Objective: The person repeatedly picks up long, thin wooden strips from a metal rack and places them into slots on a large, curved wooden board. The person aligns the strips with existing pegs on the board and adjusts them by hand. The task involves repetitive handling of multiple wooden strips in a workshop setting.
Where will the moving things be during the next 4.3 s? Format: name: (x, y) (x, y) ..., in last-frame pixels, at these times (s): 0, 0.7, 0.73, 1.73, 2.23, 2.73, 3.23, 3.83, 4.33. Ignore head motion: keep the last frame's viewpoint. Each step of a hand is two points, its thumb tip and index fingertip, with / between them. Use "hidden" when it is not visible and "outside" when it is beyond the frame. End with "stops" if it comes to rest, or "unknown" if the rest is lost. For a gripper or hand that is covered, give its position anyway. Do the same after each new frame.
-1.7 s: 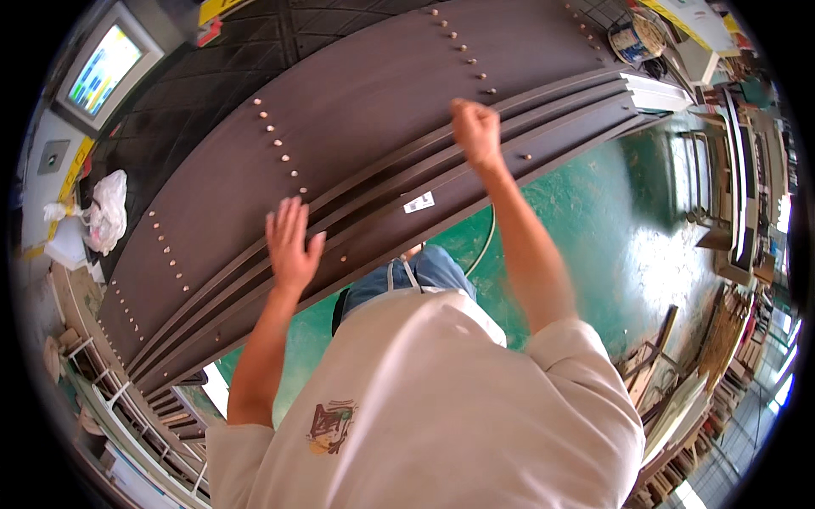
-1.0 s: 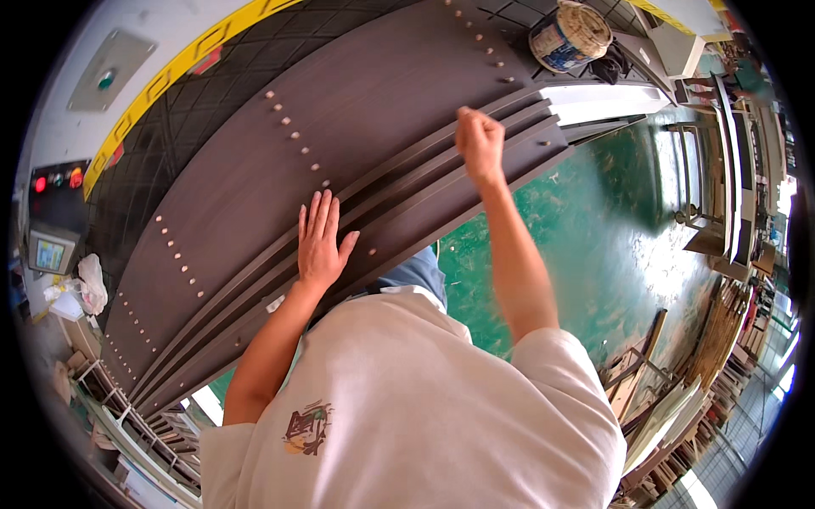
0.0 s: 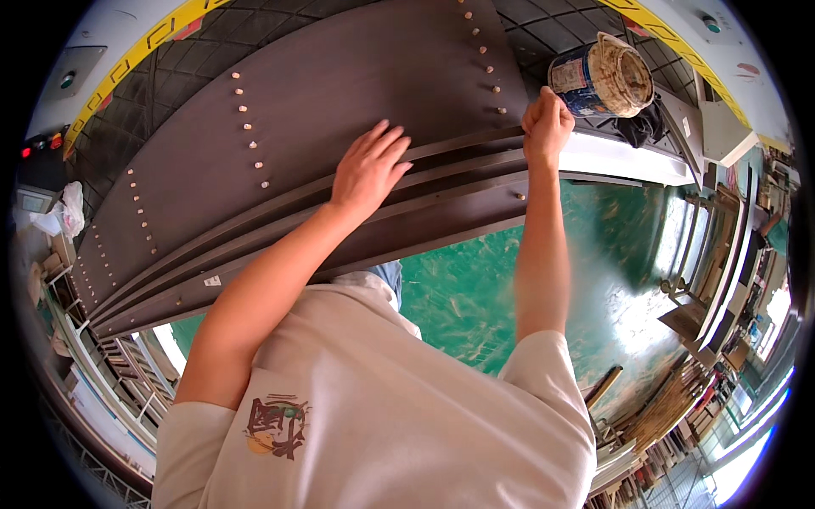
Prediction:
long thin dark brown wooden strip: (255, 213) (255, 220) (256, 221) (298, 186) (301, 188) (302, 189) (366, 180) (461, 148) (472, 128)
left hand: (407, 163)/(405, 138) (423, 156)/(418, 139) (423, 157)/(418, 139) (475, 150)/(476, 133) (476, 150)/(476, 133) (474, 146)/(474, 130) (476, 146)/(471, 127) (479, 129)/(471, 114) (484, 123)/(470, 111)
right hand: (548, 89)/(544, 114) (533, 88)/(531, 120) (537, 90)/(535, 123) (550, 121)/(547, 150) (523, 110)/(519, 138) (524, 105)/(515, 130) (501, 122)/(490, 139) (461, 245)/(468, 242) (461, 227)/(478, 203)

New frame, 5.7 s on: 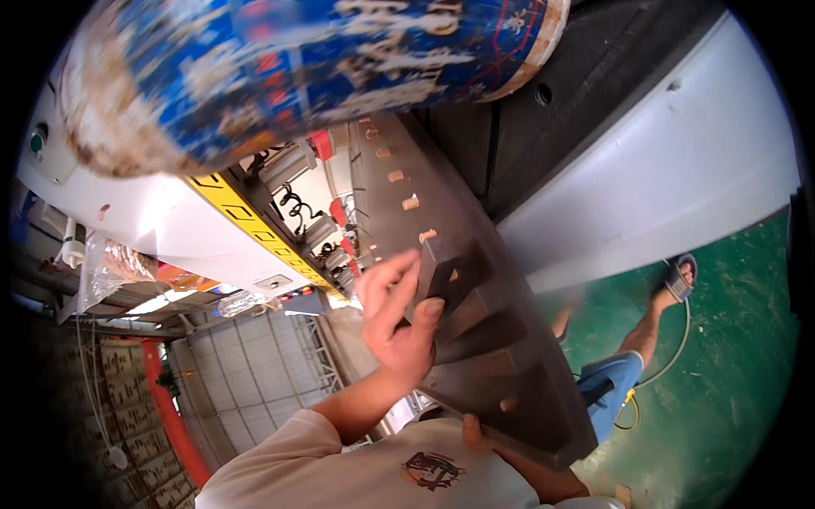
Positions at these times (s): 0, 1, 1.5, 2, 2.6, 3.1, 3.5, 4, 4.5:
left hand: (435, 296)/(412, 263) (178, 299)/(241, 329) (166, 342)/(227, 368) (199, 316)/(265, 344) (278, 239)/(339, 282) (402, 358)/(399, 355) (426, 364)/(413, 346) (415, 382)/(420, 387) (425, 375)/(439, 369)
right hand: (464, 416)/(467, 391) (482, 403)/(547, 375) (489, 399)/(551, 373) (486, 400)/(554, 370) (505, 396)/(569, 365) (413, 372)/(420, 390) (387, 333)/(397, 342) (388, 340)/(393, 347) (401, 350)/(402, 352)

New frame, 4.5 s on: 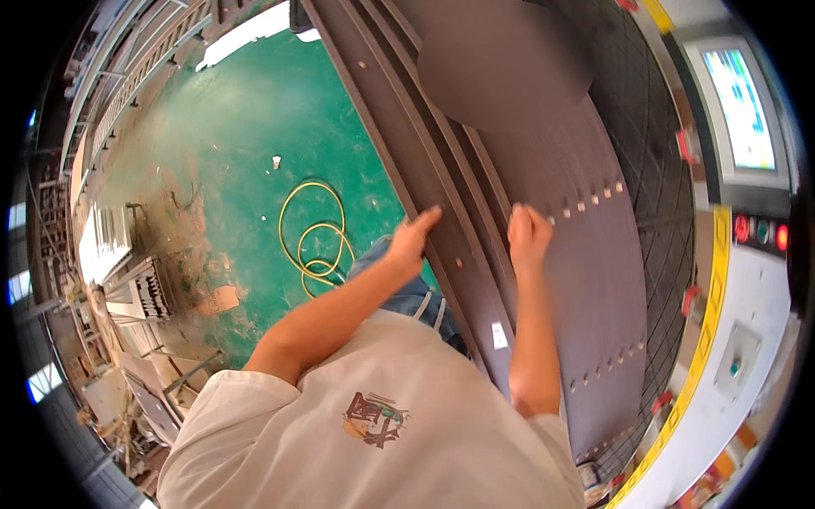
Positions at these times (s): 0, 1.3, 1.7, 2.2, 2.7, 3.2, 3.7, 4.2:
left hand: (436, 210)/(437, 211) (232, 26)/(238, 30) (215, 25)/(223, 35) (216, 28)/(225, 36) (219, 15)/(230, 24) (225, 35)/(234, 47) (178, 79)/(183, 84) (154, 114)/(159, 120)
right hand: (516, 207)/(520, 232) outside outside outside outside outside (192, 33)/(196, 32) (232, 37)/(231, 38)

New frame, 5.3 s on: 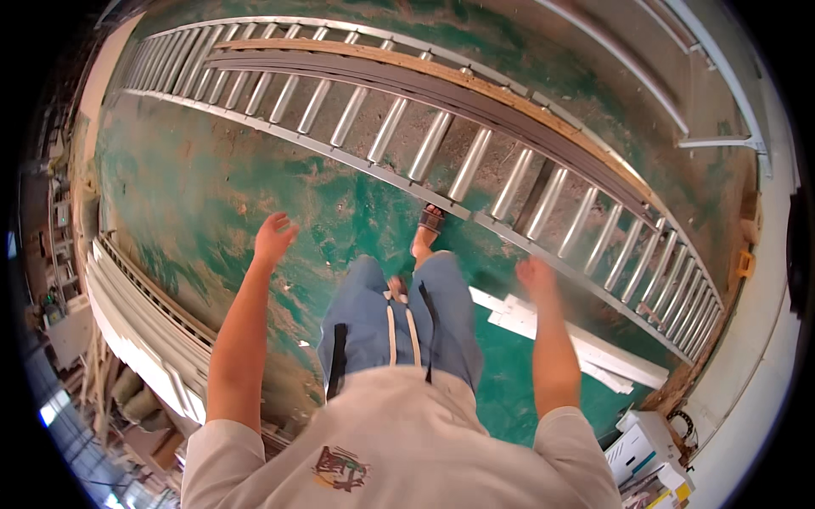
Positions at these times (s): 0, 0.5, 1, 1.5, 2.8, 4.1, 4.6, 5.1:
long thin dark brown wooden strip: (452, 109) (434, 96) (432, 83) (513, 14) outside outside outside outside
left hand: (298, 220)/(296, 216) (384, 86)/(386, 95) (361, 75)/(364, 81) outside outside outside outside outside
right hand: (534, 258)/(532, 265) (542, 145)/(532, 149) (560, 164)/(553, 164) (671, 349)/(670, 324) outside outside outside outside

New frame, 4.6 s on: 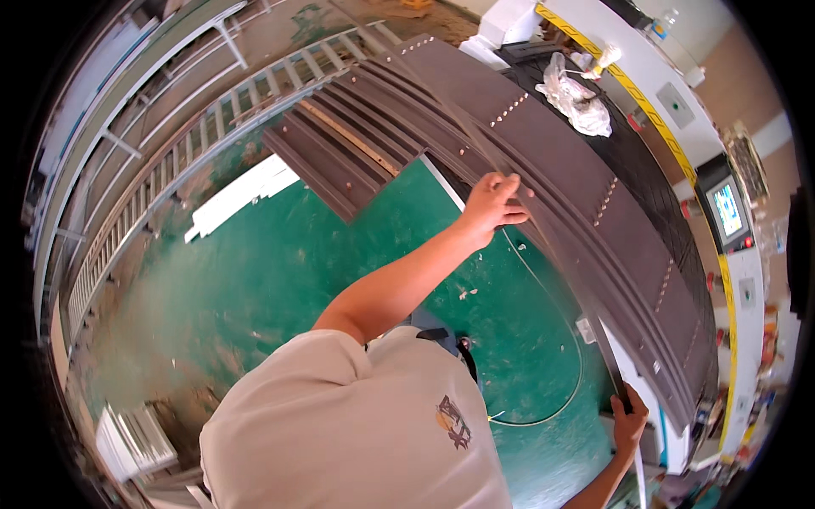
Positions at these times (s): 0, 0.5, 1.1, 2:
long thin dark brown wooden strip: (541, 239) (592, 197) (628, 193) (631, 198)
left hand: (515, 174)/(510, 186) (604, 184)/(593, 186) (641, 187)/(633, 190) (639, 190)/(633, 193)
right hand: (616, 402)/(624, 387) (686, 342)/(688, 333) (718, 317)/(721, 306) (720, 309)/(721, 299)

